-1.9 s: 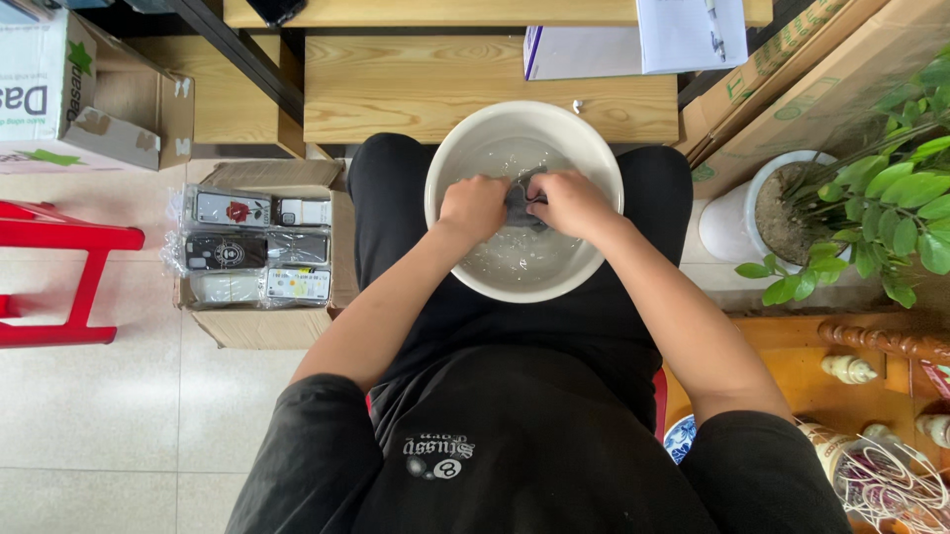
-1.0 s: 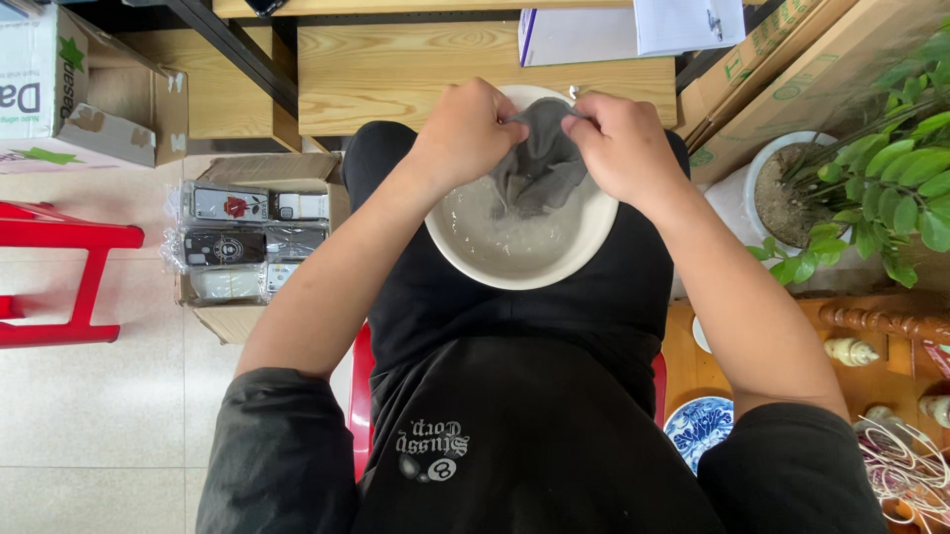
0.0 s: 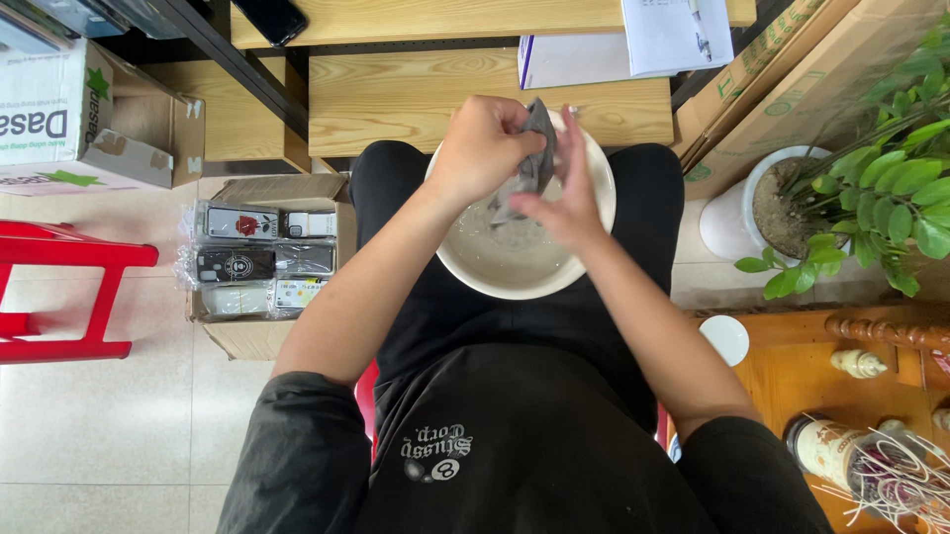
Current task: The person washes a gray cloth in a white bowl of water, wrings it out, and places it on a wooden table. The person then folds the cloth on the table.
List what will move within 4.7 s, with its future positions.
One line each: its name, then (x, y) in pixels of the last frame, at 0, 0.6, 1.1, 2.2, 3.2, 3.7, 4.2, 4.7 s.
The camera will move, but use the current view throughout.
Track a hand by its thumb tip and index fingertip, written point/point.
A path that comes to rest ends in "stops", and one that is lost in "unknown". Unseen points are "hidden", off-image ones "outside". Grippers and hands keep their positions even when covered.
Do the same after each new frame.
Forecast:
gray cloth: (530, 160) (519, 174) (514, 185) (539, 209) (508, 184) (549, 219) (527, 201) (506, 173)
left hand: (537, 150)/(507, 157) (515, 211)/(499, 142) (516, 183)/(520, 145) (519, 177)/(524, 171) (515, 209)/(503, 213) (514, 206)/(537, 184) (511, 167)/(507, 172) (498, 188)/(493, 187)
right hand: (510, 201)/(566, 117) (528, 182)/(515, 160) (532, 115)/(529, 111) (507, 228)/(507, 216) (514, 184)/(523, 187) (516, 229)/(521, 227) (503, 225)/(524, 212) (503, 177)/(517, 182)

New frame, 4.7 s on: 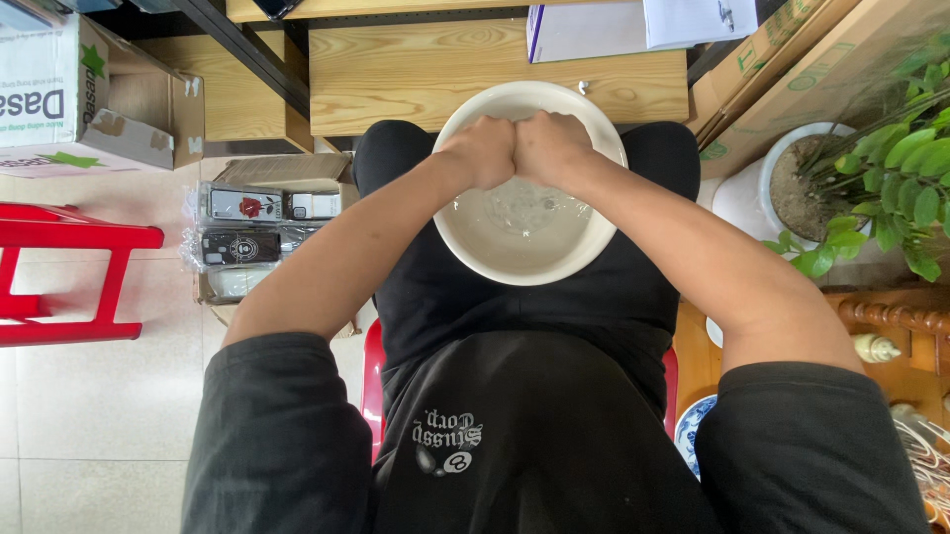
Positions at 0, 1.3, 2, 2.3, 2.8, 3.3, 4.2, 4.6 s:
gray cloth: (515, 154) (512, 172) (508, 147) (507, 146) (526, 185) (544, 187) (512, 154) (507, 140)
left hand: (507, 170)/(501, 170) (527, 214)/(557, 195) (522, 172)/(505, 168) (531, 179)/(518, 172) (548, 207)/(534, 212) (516, 221)/(544, 195) (528, 186)/(522, 186) (519, 141)/(508, 145)
right hand: (513, 159)/(527, 163) (520, 234)/(546, 214) (519, 136)/(522, 137) (533, 119)/(532, 137) (515, 166)/(535, 176) (528, 231)/(554, 227) (520, 152)/(525, 148) (528, 87)/(533, 107)

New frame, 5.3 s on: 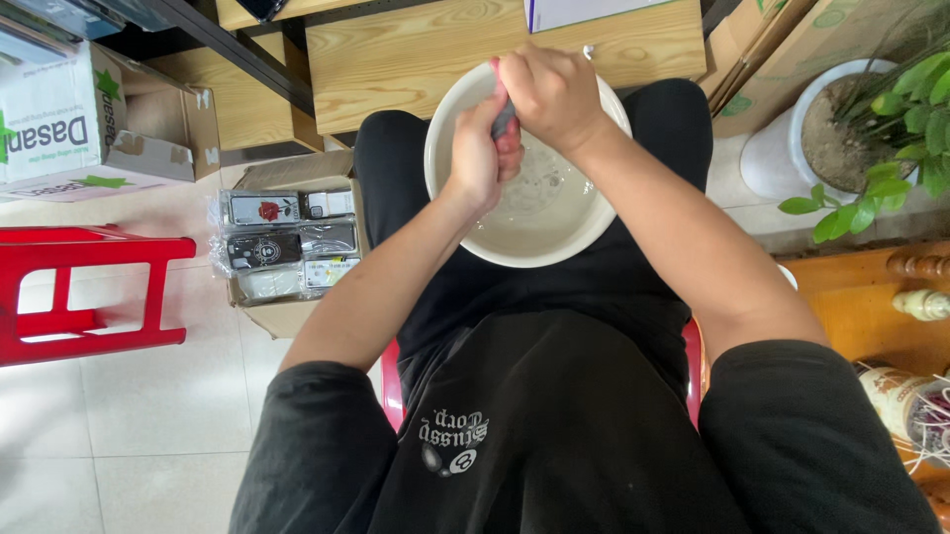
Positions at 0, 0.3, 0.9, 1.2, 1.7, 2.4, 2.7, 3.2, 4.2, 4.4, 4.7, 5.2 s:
gray cloth: (503, 119) (518, 128) (535, 125) (532, 68) (539, 47) (561, 160) (470, 100) (554, 159) (448, 194) (338, 220) (421, 333) (454, 328)
left hand: (503, 85)/(504, 139) (514, 107)/(515, 155) (514, 139)/(516, 110) (497, 79)/(497, 74) (480, 69)/(472, 56) (547, 127)/(562, 19) (490, 39)/outside (458, 131)/(457, 87) (397, 180)/(411, 196) (308, 193)/(323, 212) (440, 294)/(468, 267) (475, 292)/(484, 261)
right hand: (500, 62)/(526, 92) (510, 98)/(534, 111) (558, 104)/(560, 110) (577, 8)/(568, 17) outside outside (507, 137)/(481, 109) (462, 170)/(439, 155) (431, 256)/(421, 243) (450, 298)/(422, 271) (576, 79)/(592, 68) (591, 97)/(614, 93)

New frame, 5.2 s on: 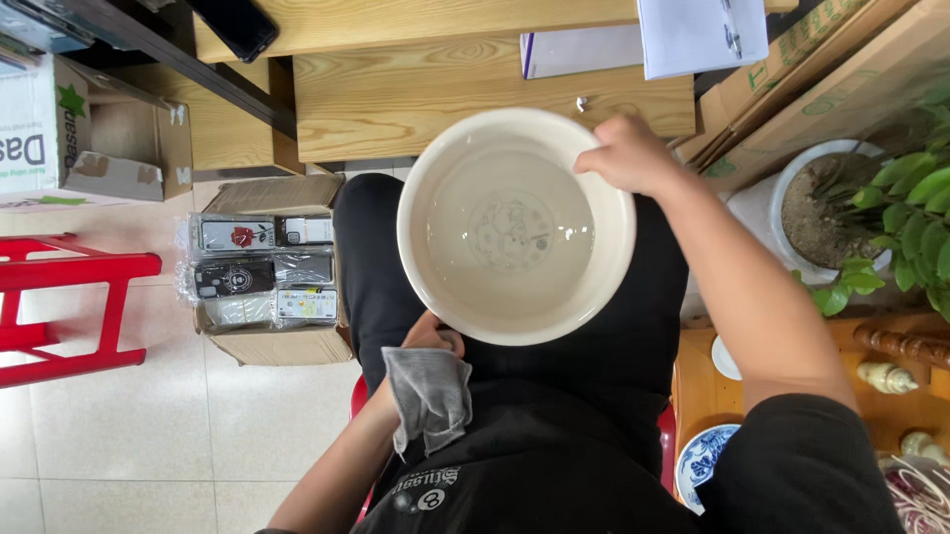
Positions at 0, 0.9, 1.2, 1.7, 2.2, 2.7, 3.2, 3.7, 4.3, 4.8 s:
gray cloth: (427, 395) (430, 259) (420, 243) (448, 216) (453, 217) (457, 197) (476, 245) (532, 222) (524, 223) (494, 163)
white bowl: (517, 227) (749, 210) (708, 234) (684, 222) (669, 224) (689, 218) stops
left hand: (451, 358)/(463, 323) (454, 214)/(478, 187) (429, 201)/(449, 183) (451, 185)/(474, 164) (454, 188)/(476, 167) (438, 177)/(473, 148) (450, 197)/(501, 160) (510, 246)/(499, 235) (374, 211)/(464, 172) (382, 182)/(351, 96)
right hand: (579, 174)/(603, 170) (817, 262)/(826, 250) (738, 280)/(749, 280) (685, 268)/(693, 279) (671, 261)/(679, 274) (675, 250)/(679, 267) (510, 284)/(524, 243) (547, 173)/(546, 182) (634, 132)/(624, 134) (628, 201)/(637, 123)

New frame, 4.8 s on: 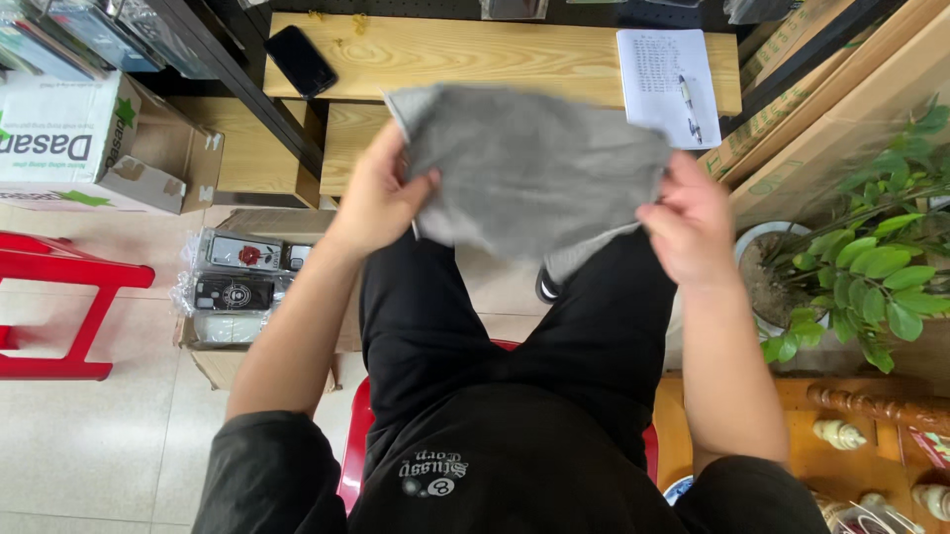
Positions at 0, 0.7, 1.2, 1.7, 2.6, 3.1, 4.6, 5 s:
gray cloth: (531, 172) (559, 134) (542, 142) (519, 93) (510, 73) (514, 77) stops
left hand: (441, 180)/(436, 108) (417, 75)/(434, 59) (417, 89)/(432, 83) (438, 72)/(455, 61) (506, 74)/(492, 46) (466, 132)/(482, 95) (468, 140)/(489, 92) (458, 108)/(462, 99)
right hand: (629, 214)/(638, 154) (729, 94)/(731, 85) (685, 111)/(680, 101) (602, 85)/(589, 73) (504, 83)/(514, 60) (564, 129)/(547, 96) (555, 140)/(546, 98) (583, 112)/(573, 94)

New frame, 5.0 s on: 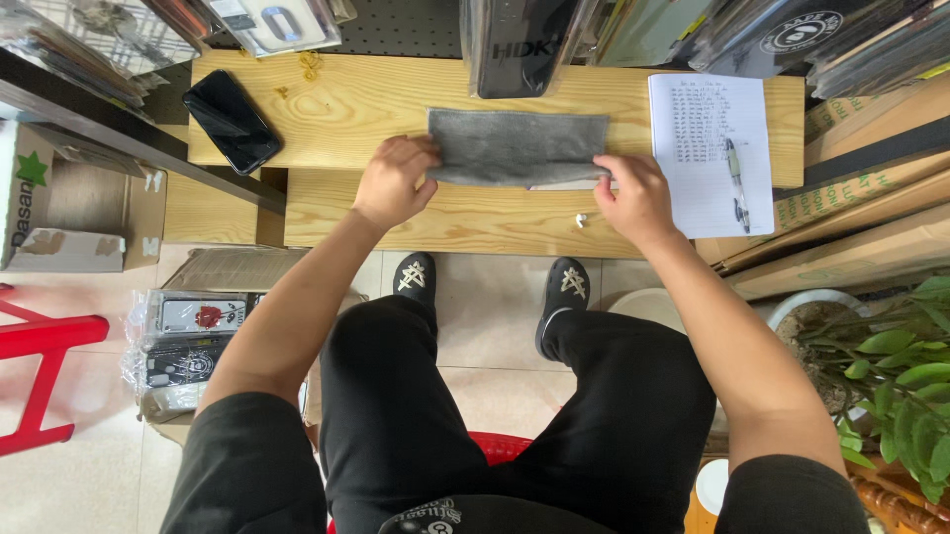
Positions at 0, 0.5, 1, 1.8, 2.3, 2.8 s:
gray cloth: (517, 147) (531, 172) (524, 179) (510, 231) (515, 142) (506, 134)
left hand: (437, 180)/(443, 171) (463, 149)/(460, 157) (535, 200)/(532, 187) (507, 206)/(494, 208) (490, 98)/(468, 117) (515, 126)/(494, 120)
right hand: (601, 179)/(589, 160) (611, 145)/(618, 153) (544, 181)/(545, 173) (543, 236)/(548, 202) (552, 103)/(550, 95) (496, 131)/(513, 109)

